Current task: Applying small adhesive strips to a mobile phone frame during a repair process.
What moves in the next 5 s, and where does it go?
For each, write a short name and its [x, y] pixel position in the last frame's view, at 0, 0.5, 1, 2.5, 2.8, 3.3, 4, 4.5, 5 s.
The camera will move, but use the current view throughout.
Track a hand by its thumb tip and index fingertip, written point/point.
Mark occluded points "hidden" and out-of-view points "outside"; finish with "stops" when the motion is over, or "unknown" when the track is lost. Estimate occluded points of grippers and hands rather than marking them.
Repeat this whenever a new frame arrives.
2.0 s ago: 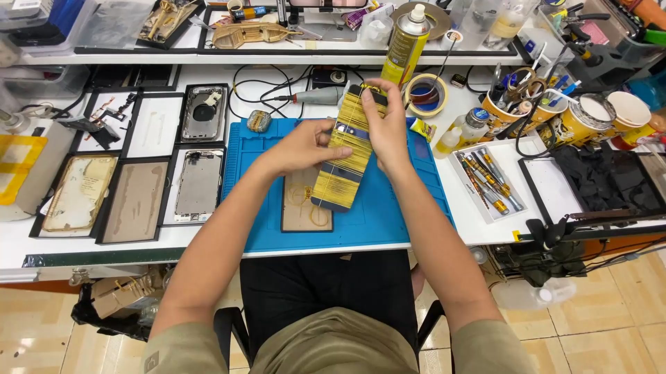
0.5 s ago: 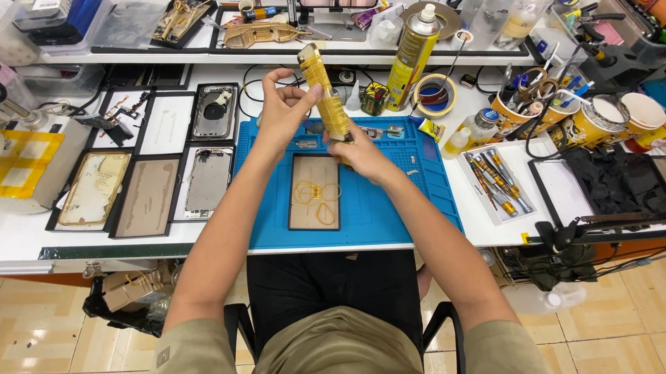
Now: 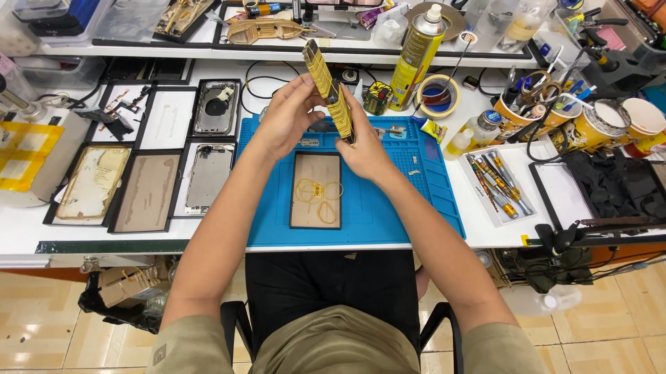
phone wrapped in yellow rubber bands: [329, 92] [325, 91] [344, 80] [303, 103] [302, 103] [302, 105] [308, 104] [298, 110] [307, 103]
left hand: [312, 77]/[327, 74] [297, 71]/[299, 84] [303, 80]/[296, 95] [306, 85]/[304, 71] [288, 76]/[299, 63] [254, 71]/[287, 48] [258, 74]/[296, 54] [252, 80]/[295, 77] [264, 74]/[303, 57]
right hand: [340, 139]/[341, 79] [319, 140]/[352, 76] [322, 136]/[372, 77] [328, 139]/[332, 85] [326, 137]/[326, 90] [324, 136]/[323, 92] [327, 142]/[342, 104] [314, 147]/[329, 111] [325, 147]/[339, 101]

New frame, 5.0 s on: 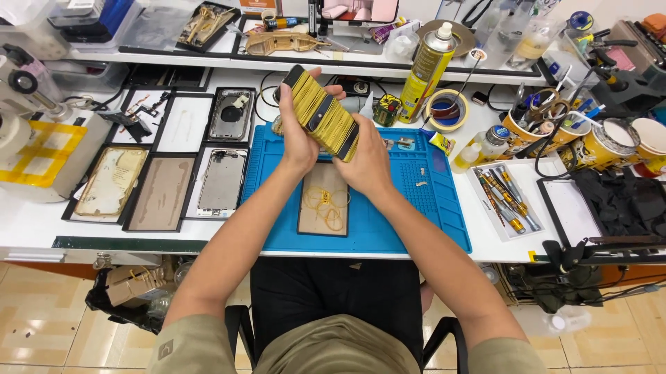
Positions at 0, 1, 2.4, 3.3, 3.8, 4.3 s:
phone wrapped in yellow rubber bands: [321, 113] [327, 112] [331, 128] [375, 103] [378, 107] [375, 113]
left hand: [281, 85]/[318, 70] [329, 96]/[312, 64] [472, 353]/[498, 340] outside/[465, 363] unknown
right hand: [335, 157]/[350, 113] [331, 154]/[332, 128] [332, 153]/[337, 117] [353, 124]/[351, 117] [351, 127]/[360, 113] [350, 128]/[362, 110]

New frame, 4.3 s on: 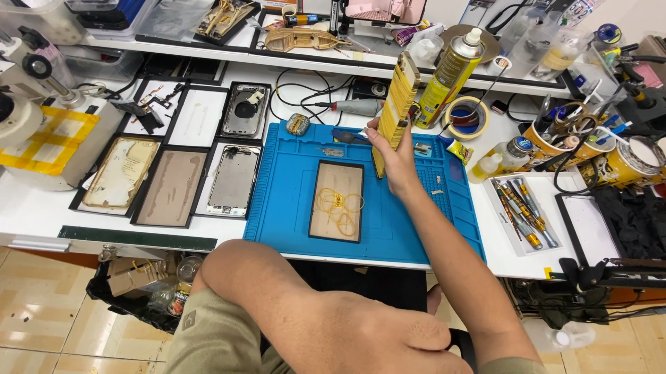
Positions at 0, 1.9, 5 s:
left hand: outside outside [480, 345]/[468, 332]
right hand: [369, 129]/[382, 110] [374, 129]/[393, 100] [365, 130]/[381, 97]

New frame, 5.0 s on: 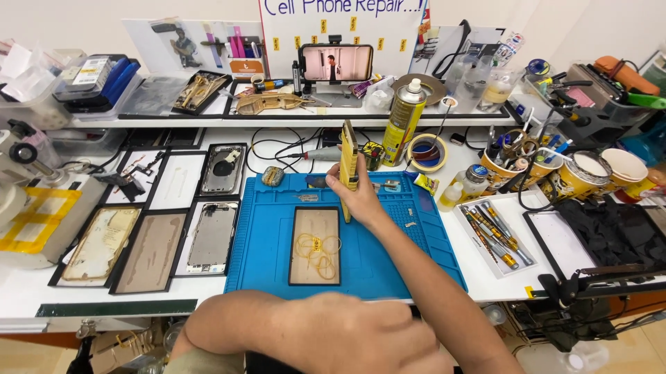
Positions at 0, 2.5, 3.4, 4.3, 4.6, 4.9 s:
phone wrapped in yellow rubber bands: [349, 168] [342, 168] [351, 181] [347, 191] [347, 194] [344, 200]
yellow rubber band: hidden hidden hidden [311, 245] [313, 237] [319, 209]
left hand: [430, 372]/[423, 361] [404, 336]/[415, 330] [332, 243]/[328, 236] [309, 246]/[308, 234] [312, 235]/[310, 228] [315, 217]/[313, 209]
right hand: [328, 177]/[340, 147] [326, 180]/[331, 159] [361, 153]/[337, 159] [340, 168]/[339, 163] [342, 170]/[337, 167] [333, 177]/[329, 170]

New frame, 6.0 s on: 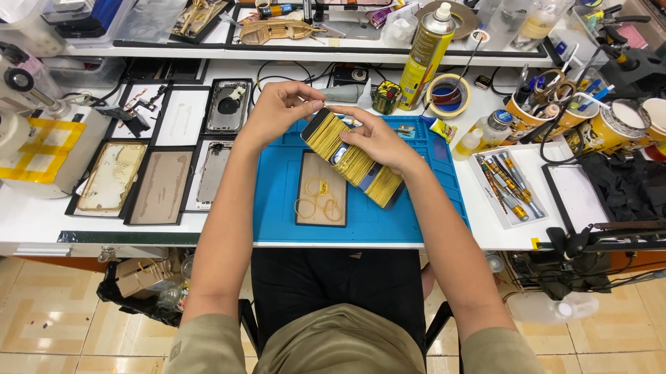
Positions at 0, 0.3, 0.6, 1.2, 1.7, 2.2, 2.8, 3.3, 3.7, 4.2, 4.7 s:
phone wrapped in yellow rubber bands: [352, 158] [352, 158] [352, 157] [355, 145] [359, 136] [361, 136] [357, 161] [359, 154] [358, 145] [371, 129] [358, 136]
left hand: [324, 104]/[323, 94] [327, 108]/[327, 98] [327, 107]/[328, 99] [323, 99]/[324, 91] [321, 98]/[319, 90] [308, 85]/[293, 123] [328, 115]/[331, 117] [328, 113]/[336, 107] [324, 117]/[339, 96] [316, 95]/[319, 80] [327, 94]/[328, 99]
right hand: [340, 133]/[329, 106] [339, 136]/[329, 104] [340, 133]/[330, 108] [346, 118]/[340, 92] [353, 109]/[353, 76] [362, 106]/[359, 76] [343, 137]/[332, 115] [350, 123]/[340, 100] [351, 115]/[344, 88] [372, 98]/[371, 69] [353, 102]/[354, 74]

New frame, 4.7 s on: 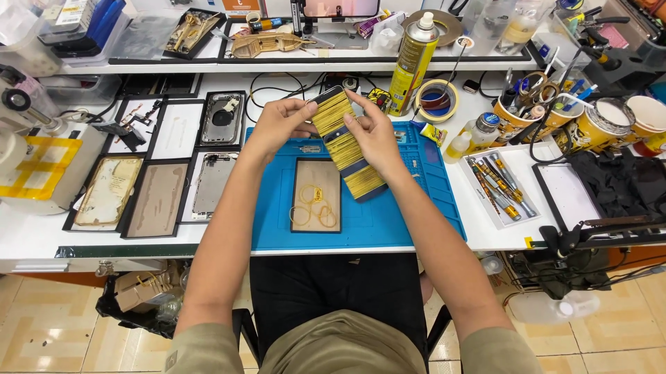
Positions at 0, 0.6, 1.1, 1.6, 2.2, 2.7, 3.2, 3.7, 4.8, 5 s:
phone wrapped in yellow rubber bands: [349, 143] [331, 123] [292, 120] [281, 121] [290, 120] [334, 112] [362, 124] [380, 115] [388, 125] [388, 125]
left hand: [317, 105]/[318, 109] [304, 97]/[305, 100] [277, 77]/[246, 72] [250, 84]/[243, 59] [265, 81]/[260, 48] [297, 101]/[296, 88] [340, 131]/[344, 126] [366, 166]/[352, 109] [381, 156]/[359, 117] [381, 157]/[359, 117]
right hand: [342, 112]/[342, 84] [339, 123]/[340, 113] [311, 152]/[310, 125] [313, 173]/[307, 118] [320, 159]/[311, 134] [386, 90]/[386, 93] [386, 89]/[372, 83] [399, 89]/[378, 75] [436, 96]/[402, 86] [439, 96]/[405, 88]

